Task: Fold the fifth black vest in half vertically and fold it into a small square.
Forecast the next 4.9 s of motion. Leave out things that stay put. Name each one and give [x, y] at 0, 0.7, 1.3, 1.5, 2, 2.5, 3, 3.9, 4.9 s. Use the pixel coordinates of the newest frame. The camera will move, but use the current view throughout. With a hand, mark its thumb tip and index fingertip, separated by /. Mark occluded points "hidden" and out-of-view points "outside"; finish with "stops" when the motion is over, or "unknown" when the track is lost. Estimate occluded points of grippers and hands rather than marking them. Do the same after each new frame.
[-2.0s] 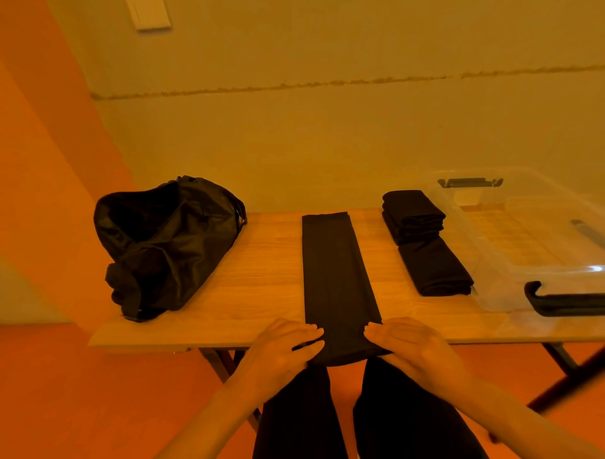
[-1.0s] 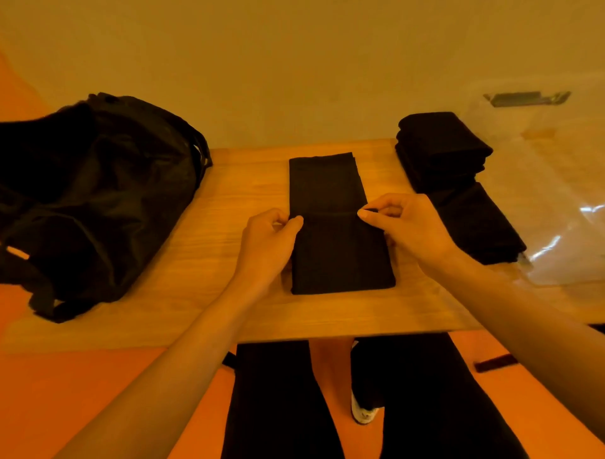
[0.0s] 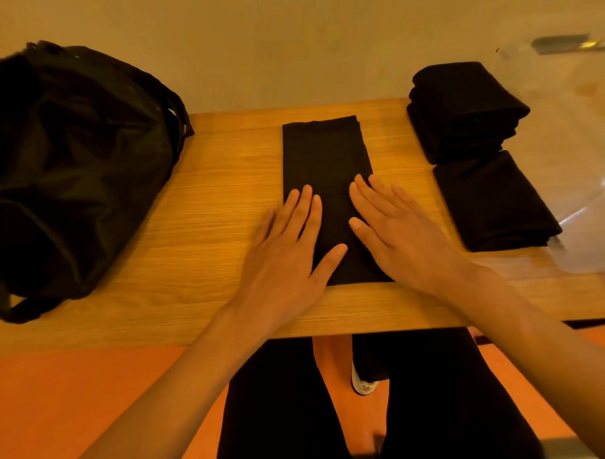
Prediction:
black vest: [333, 202] [333, 205] [335, 212] [335, 213] [334, 213] [336, 212] [335, 210] [335, 224] [337, 232]
left hand: [340, 243]/[315, 193] [319, 255]/[285, 210] [293, 267]/[287, 283] [295, 273]/[285, 289] [293, 268]/[287, 278] [340, 243]/[320, 192] [319, 218]/[298, 177] [302, 132]/[295, 121] [280, 204]/[303, 191]
right hand: [352, 219]/[351, 184] [377, 247]/[390, 208] [389, 262]/[395, 273] [388, 268]/[394, 277] [386, 267]/[394, 276] [346, 240]/[352, 196] [365, 199]/[378, 160] [340, 123]/[353, 122] [380, 200]/[358, 196]

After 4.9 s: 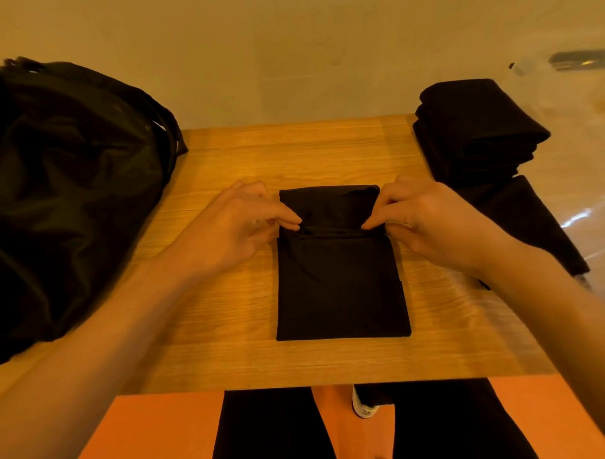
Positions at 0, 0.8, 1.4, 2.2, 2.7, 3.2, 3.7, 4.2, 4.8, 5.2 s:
black vest: [338, 263] [340, 264] [339, 262] [334, 258] [337, 264] [336, 268] [347, 323] [346, 297] [340, 282] [338, 287]
left hand: [276, 232]/[301, 219] [313, 221]/[308, 174] [281, 174]/[283, 152] [349, 262]/[325, 201] [313, 294]/[295, 219] [293, 338]/[293, 317] [307, 388]/[309, 370] [285, 259]/[295, 250] [284, 250]/[285, 250] [280, 310]/[267, 309]
right hand: [385, 228]/[362, 224] [368, 213]/[367, 180] [383, 180]/[386, 151] [337, 242]/[339, 196] [375, 272]/[373, 216] [399, 341]/[385, 308] [438, 383]/[418, 345] [395, 250]/[381, 234] [373, 232]/[362, 224] [374, 237]/[362, 224]

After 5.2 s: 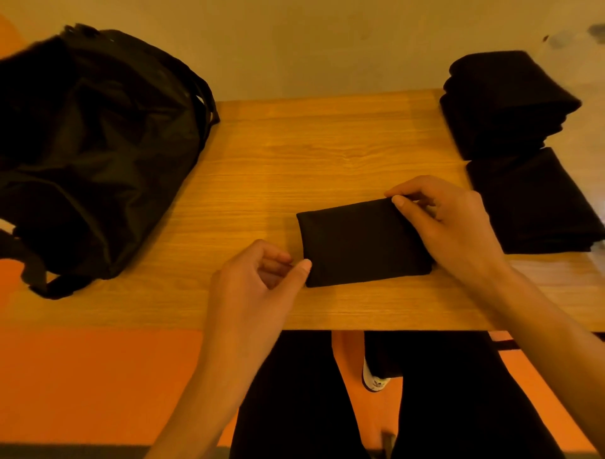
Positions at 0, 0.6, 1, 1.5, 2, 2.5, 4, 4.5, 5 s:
black vest: [363, 242] [367, 247] [364, 247] [364, 251] [370, 249] [370, 251] [365, 249] [373, 241] [449, 229]
left hand: [310, 258]/[298, 258] [321, 259]/[312, 259] [309, 258]/[301, 266] [305, 205]/[306, 181] [335, 243]/[317, 196] [348, 204]/[331, 162] [340, 225]/[326, 209] [348, 215]/[350, 197] [410, 189]/[408, 166]
right hand: [398, 199]/[387, 187] [398, 203]/[388, 191] [400, 203]/[390, 194] [388, 207]/[375, 177] [394, 234]/[396, 184] [370, 215]/[369, 166] [372, 216]/[378, 186] [391, 222]/[395, 214] [484, 213]/[476, 203]

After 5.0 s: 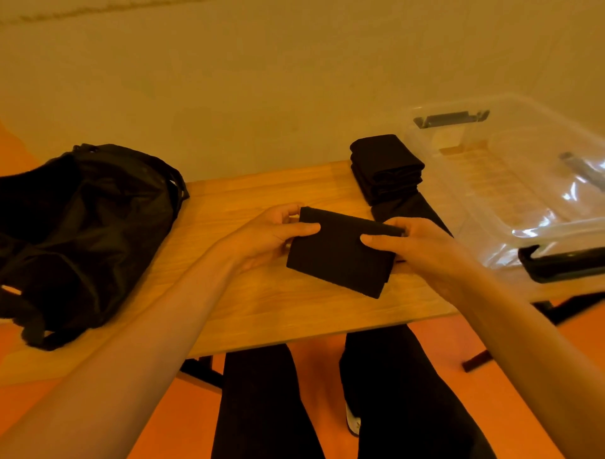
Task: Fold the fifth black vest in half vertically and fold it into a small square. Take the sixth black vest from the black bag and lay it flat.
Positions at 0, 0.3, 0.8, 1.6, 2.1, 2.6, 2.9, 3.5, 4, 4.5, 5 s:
black vest: [342, 251] [369, 245] [414, 224] [423, 227] [426, 227] [422, 223] stops
left hand: [320, 229]/[322, 215] [360, 211]/[360, 206] [410, 184]/[401, 180] [428, 191]/[422, 177] [412, 217]/[418, 198] [415, 219]/[423, 198] [415, 219]/[423, 198] [316, 231]/[313, 204] [102, 242]/[89, 206] outside [62, 280]/[16, 259]
right hand: [363, 238]/[363, 233] [407, 241]/[406, 248] [442, 230]/[448, 236] [450, 231]/[451, 240] [434, 287]/[434, 267] [404, 263]/[428, 231] [406, 268]/[426, 233] [346, 276]/[353, 238] [189, 217]/[195, 177] [23, 209]/[28, 182] [62, 225]/[68, 203]

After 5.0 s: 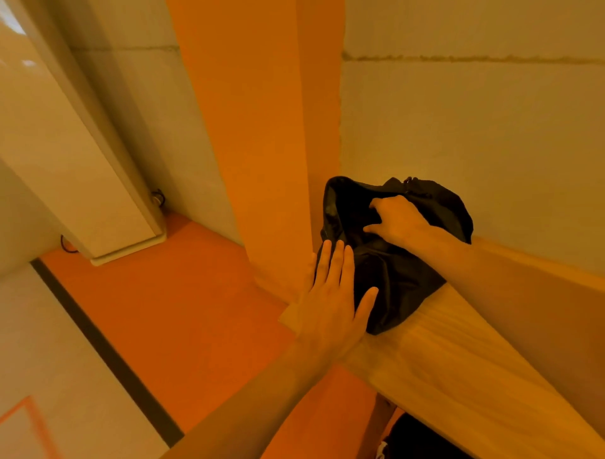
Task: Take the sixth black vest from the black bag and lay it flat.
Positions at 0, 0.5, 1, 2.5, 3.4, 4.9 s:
black vest: hidden [373, 221] [397, 187] outside outside outside
left hand: [373, 284]/[346, 245] [378, 283]/[350, 246] [366, 258]/[343, 226] outside outside outside
right hand: [365, 227]/[373, 210] [375, 206]/[376, 206] [414, 140]/[414, 143] unknown

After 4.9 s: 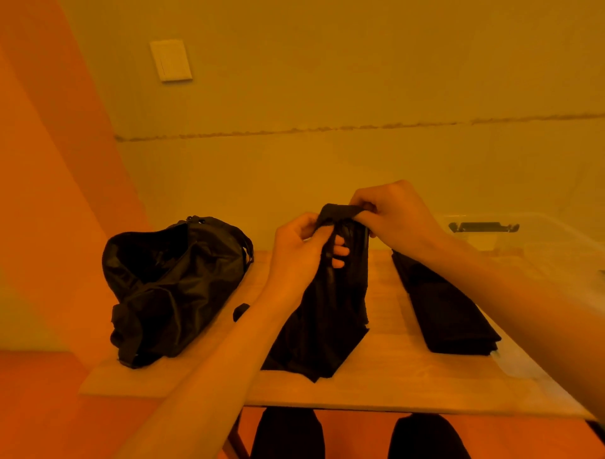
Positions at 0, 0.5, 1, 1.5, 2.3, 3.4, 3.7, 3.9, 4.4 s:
black vest: [326, 303] [298, 308] [311, 309] [320, 312] [368, 294] [343, 262] [336, 261] [334, 257] [313, 192]
left hand: [329, 227]/[336, 226] [256, 215]/[266, 208] [247, 254]/[255, 239] [285, 210]/[309, 202] [376, 262]/[373, 248] [247, 239]/[238, 255] [242, 205]/[251, 200] [230, 180]/[223, 166] outside
right hand: [353, 211]/[351, 217] [351, 294]/[359, 298] [370, 266]/[364, 267] [323, 241]/[313, 238] [399, 176]/[390, 175] [422, 138]/[412, 143] [426, 139]/[413, 143] [434, 135]/[420, 136] [430, 22]/[430, 9]

